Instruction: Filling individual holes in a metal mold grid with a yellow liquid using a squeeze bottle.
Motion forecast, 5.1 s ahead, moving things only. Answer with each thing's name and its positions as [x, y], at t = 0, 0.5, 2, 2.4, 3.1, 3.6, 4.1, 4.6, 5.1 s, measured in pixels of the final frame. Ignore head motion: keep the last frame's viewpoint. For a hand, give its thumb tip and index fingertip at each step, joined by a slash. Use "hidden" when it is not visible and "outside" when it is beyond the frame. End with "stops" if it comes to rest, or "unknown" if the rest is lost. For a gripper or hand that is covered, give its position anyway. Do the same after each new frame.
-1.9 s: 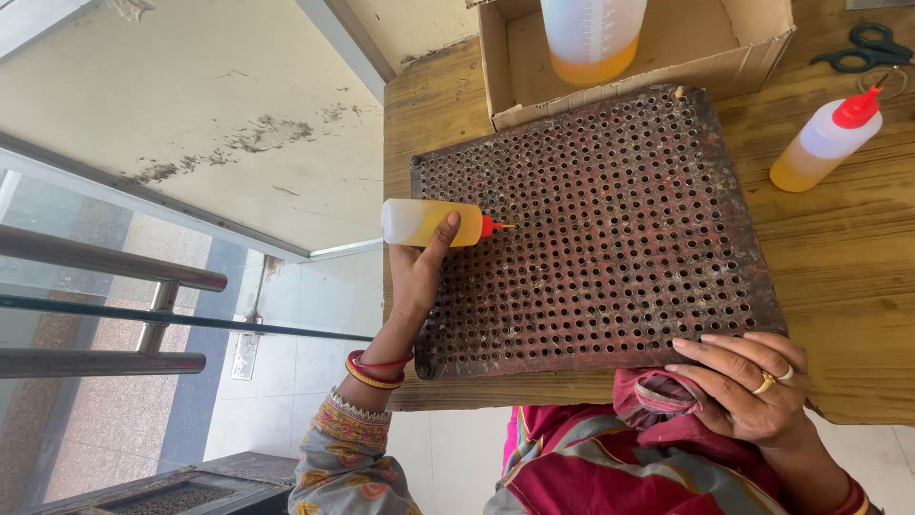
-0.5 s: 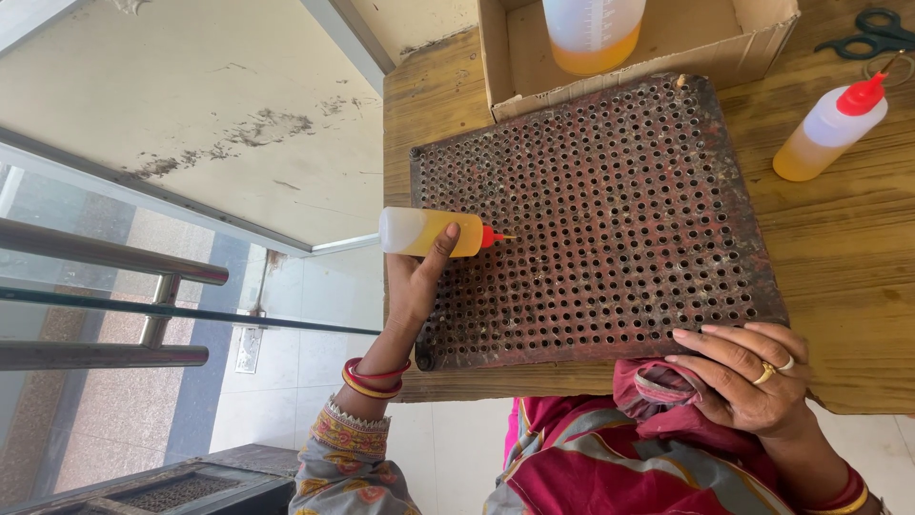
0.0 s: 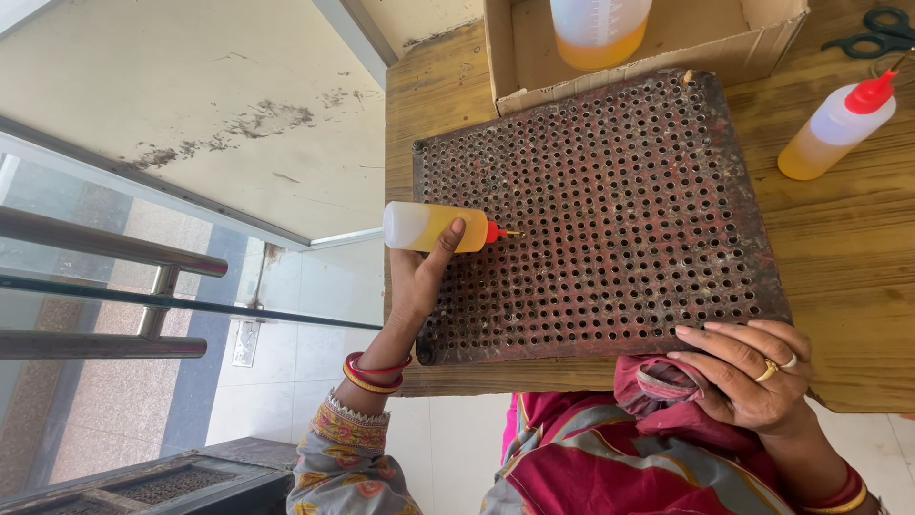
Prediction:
red-capped squeeze bottle of yellow liquid: [439, 229] [439, 237] [439, 258] [436, 266] [442, 274] [439, 282] [441, 292] [438, 297] [442, 304]
left hand: [458, 224]/[454, 217] [458, 234]/[456, 227] [457, 257]/[455, 247] [456, 266]/[456, 256] [463, 278]/[460, 262] [459, 284]/[458, 271] [461, 295]/[456, 279] [460, 302]/[459, 285] [462, 310]/[459, 291]

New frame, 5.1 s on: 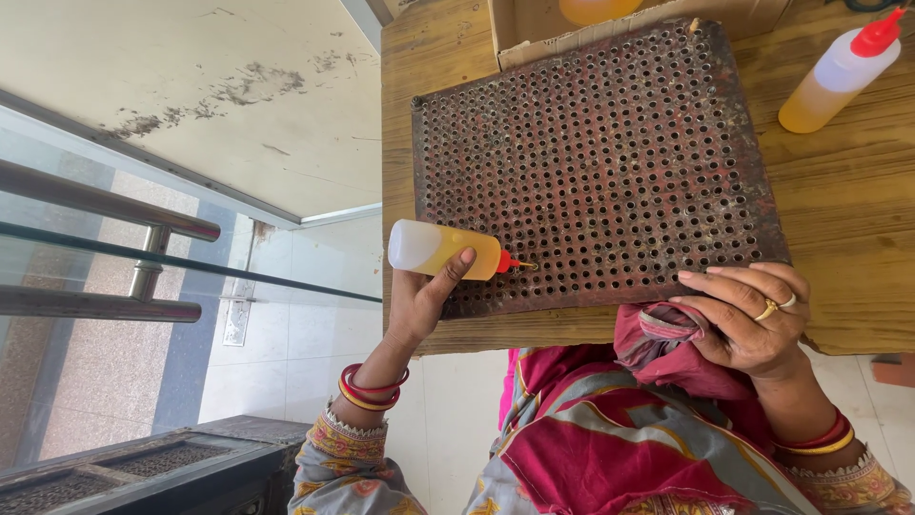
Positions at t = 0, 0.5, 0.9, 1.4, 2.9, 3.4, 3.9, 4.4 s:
left hand: [468, 254]/[464, 240] [470, 265]/[466, 248] [470, 267]/[466, 250] [470, 276]/[465, 256] [459, 271]/[453, 250] [461, 266]/[454, 245] [457, 254]/[453, 237] [457, 245]/[451, 232]

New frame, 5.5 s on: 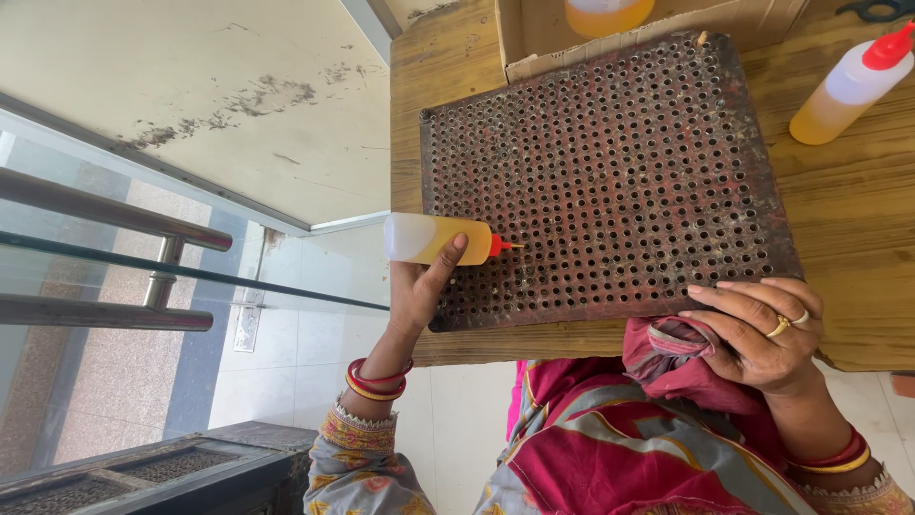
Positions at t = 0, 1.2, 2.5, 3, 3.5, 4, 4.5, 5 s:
red-capped squeeze bottle of yellow liquid: [442, 239] [443, 224] [440, 203] [442, 192] [444, 188] [439, 179] [442, 173] [438, 167]
left hand: [461, 240]/[459, 231] [461, 222]/[460, 216] [457, 198]/[454, 194] [460, 188]/[456, 183] [463, 185]/[460, 179] [455, 173]/[454, 171] [460, 166]/[453, 163] [455, 159]/[453, 156]

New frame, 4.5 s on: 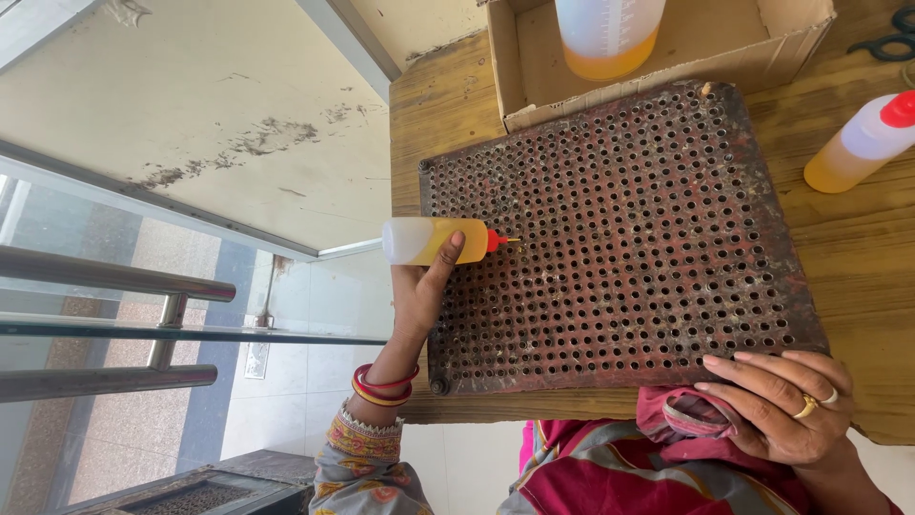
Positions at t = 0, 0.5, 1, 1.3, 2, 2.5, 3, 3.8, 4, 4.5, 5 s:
red-capped squeeze bottle of yellow liquid: [439, 240] [435, 234] [435, 226] [434, 220] [436, 211] [437, 208] [433, 201] [433, 191] [432, 189] [433, 180] [431, 173]
left hand: [456, 237]/[451, 227] [452, 229]/[451, 220] [451, 221]/[450, 214] [451, 213]/[449, 206] [452, 204]/[448, 197] [453, 200]/[454, 197] [447, 192]/[454, 189] [445, 182]/[441, 179] [447, 180]/[443, 178] [446, 168]/[439, 162] [445, 162]/[440, 160]

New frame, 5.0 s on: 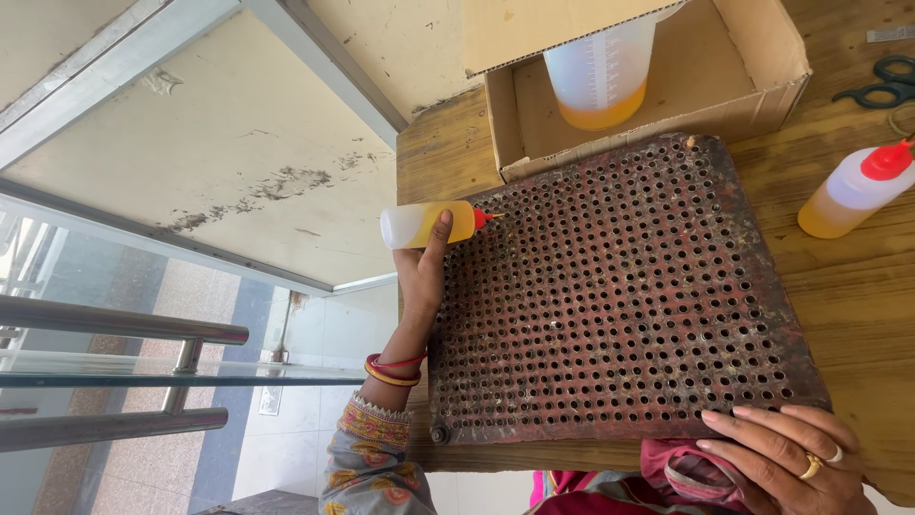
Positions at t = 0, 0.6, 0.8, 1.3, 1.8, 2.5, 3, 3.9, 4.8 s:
red-capped squeeze bottle of yellow liquid: [432, 223] [431, 217] [434, 216] [432, 210] [435, 211] [428, 216] [425, 223] [424, 227] [422, 241]
left hand: [444, 214]/[441, 210] [444, 208]/[435, 198] [446, 208]/[437, 197] [444, 201]/[435, 194] [450, 202]/[438, 192] [438, 206]/[433, 199] [435, 214]/[434, 203] [436, 220]/[432, 214] [432, 233]/[432, 227]
right hand: [723, 472]/[709, 439] [722, 482]/[711, 442] [723, 487]/[713, 445] [720, 495]/[711, 446] [723, 493]/[712, 446] [725, 470]/[711, 442] [719, 467]/[712, 441] [718, 457]/[706, 432] [717, 460]/[705, 430]

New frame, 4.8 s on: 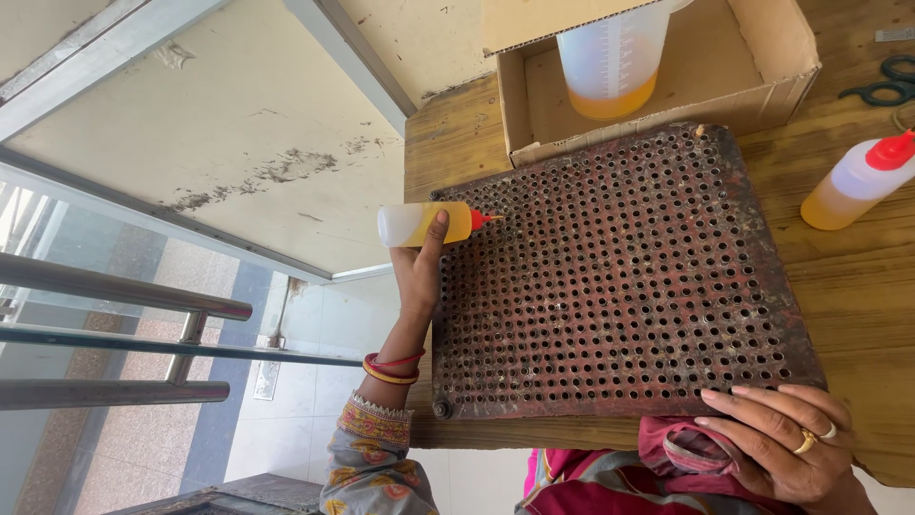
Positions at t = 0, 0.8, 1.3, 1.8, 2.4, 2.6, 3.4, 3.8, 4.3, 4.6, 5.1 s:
red-capped squeeze bottle of yellow liquid: [429, 223] [433, 231] [435, 236] [432, 245] [432, 254] [433, 256] [435, 263] [433, 269] [431, 280] [431, 282] [432, 290]
left hand: [440, 214]/[439, 210] [446, 224]/[443, 216] [448, 231]/[445, 224] [443, 237]/[443, 231] [443, 250]/[443, 241] [445, 251]/[446, 242] [446, 260]/[447, 250] [444, 265]/[445, 254] [441, 275]/[440, 264] [441, 278]/[442, 266] [442, 289]/[442, 277]

